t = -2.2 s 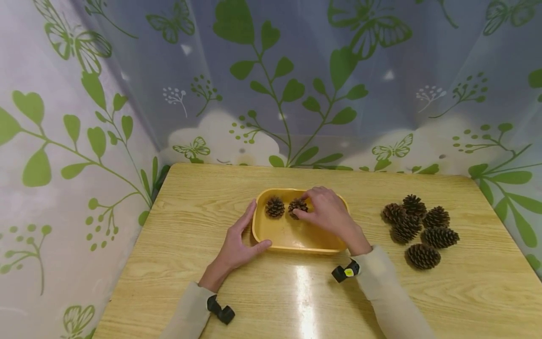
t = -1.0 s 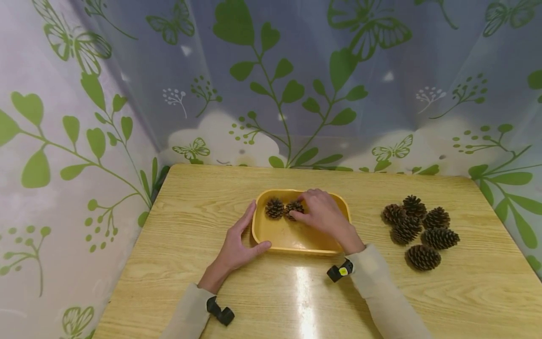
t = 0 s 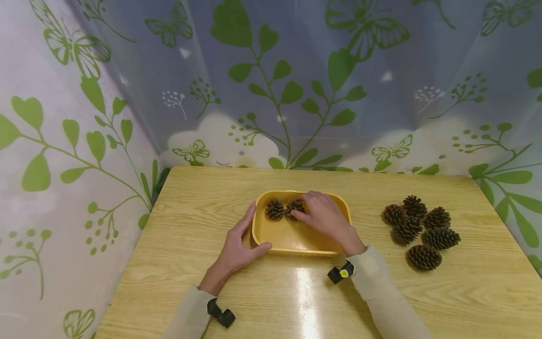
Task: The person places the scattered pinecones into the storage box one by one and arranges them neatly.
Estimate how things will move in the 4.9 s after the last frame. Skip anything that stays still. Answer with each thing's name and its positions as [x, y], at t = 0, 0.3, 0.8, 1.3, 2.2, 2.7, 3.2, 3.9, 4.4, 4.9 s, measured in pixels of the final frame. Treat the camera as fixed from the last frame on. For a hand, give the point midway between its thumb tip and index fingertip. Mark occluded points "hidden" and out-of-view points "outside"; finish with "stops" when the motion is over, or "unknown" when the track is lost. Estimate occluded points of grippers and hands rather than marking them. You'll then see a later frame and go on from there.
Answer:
right hand: [294, 206] [295, 205] [299, 204] [305, 206] [323, 215] [332, 215] [339, 218] [354, 221] [364, 224] [375, 229]

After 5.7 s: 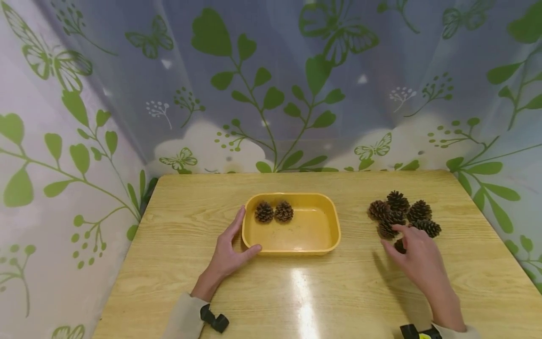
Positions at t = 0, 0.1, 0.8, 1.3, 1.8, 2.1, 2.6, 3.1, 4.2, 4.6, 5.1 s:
plump oval brown pinecone: [401, 247] [401, 247] [401, 247] [401, 247] [401, 247] [410, 250] [408, 250] [403, 250] [396, 248] [390, 244] [383, 238]
right hand: [380, 231] [382, 232] [401, 236] [404, 241] [404, 244] [404, 246] [403, 247] [398, 248] [391, 244] [386, 239] [379, 235]

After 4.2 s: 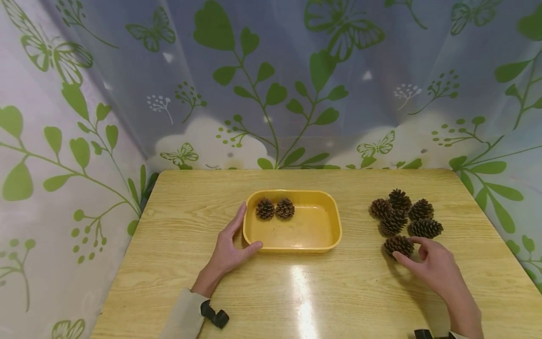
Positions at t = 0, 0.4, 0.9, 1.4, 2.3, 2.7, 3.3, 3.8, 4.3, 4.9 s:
plump oval brown pinecone: [399, 248] [394, 244] [386, 238] [383, 230] [371, 221] [365, 218] [352, 212] [341, 210] [330, 209] [321, 209]
right hand: [393, 242] [387, 238] [381, 233] [377, 226] [366, 218] [361, 215] [349, 210] [338, 208] [328, 206] [318, 206]

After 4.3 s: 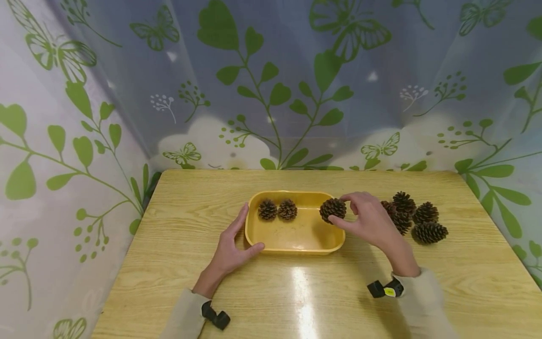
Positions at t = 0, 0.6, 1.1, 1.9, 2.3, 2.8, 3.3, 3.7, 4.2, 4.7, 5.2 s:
plump oval brown pinecone: [333, 211] [324, 210] [316, 209] [310, 210] [306, 210] stops
right hand: [331, 208] [321, 208] [314, 206] [308, 207] [304, 207] [302, 208] [302, 208] [305, 206] [308, 205] [314, 205] [326, 208]

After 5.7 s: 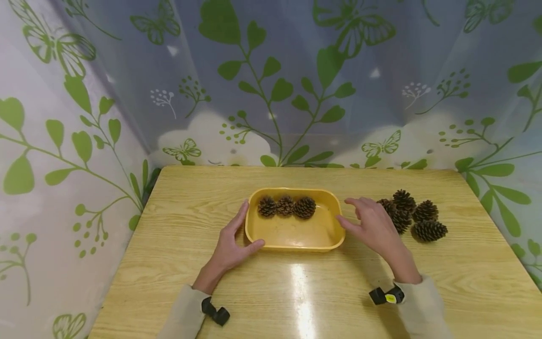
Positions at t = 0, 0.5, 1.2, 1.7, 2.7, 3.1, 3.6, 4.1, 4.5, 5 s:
long dark brown pinecone: [401, 221] [401, 221] [401, 221] [401, 221] [401, 221] [398, 223] [397, 222] [397, 224] [392, 225] [387, 223]
right hand: [338, 207] [350, 210] [364, 213] [379, 212] [396, 217] [396, 218] [395, 218] [393, 220] [389, 221] [383, 218]

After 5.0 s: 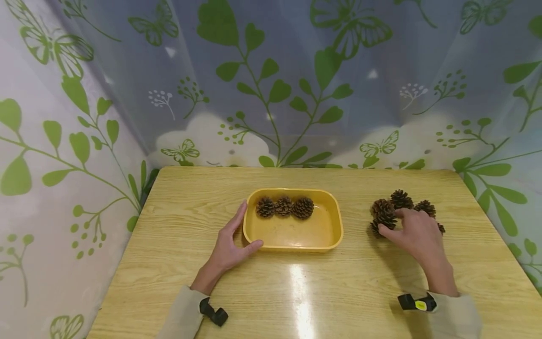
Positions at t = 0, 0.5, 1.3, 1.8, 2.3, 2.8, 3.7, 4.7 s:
long dark brown pinecone: [384, 223] [379, 219] [368, 214] [360, 211] [352, 208] [340, 208] [326, 210] [325, 209]
right hand: [381, 218] [375, 215] [364, 210] [359, 209] [352, 204] [339, 204] [325, 206] [323, 205]

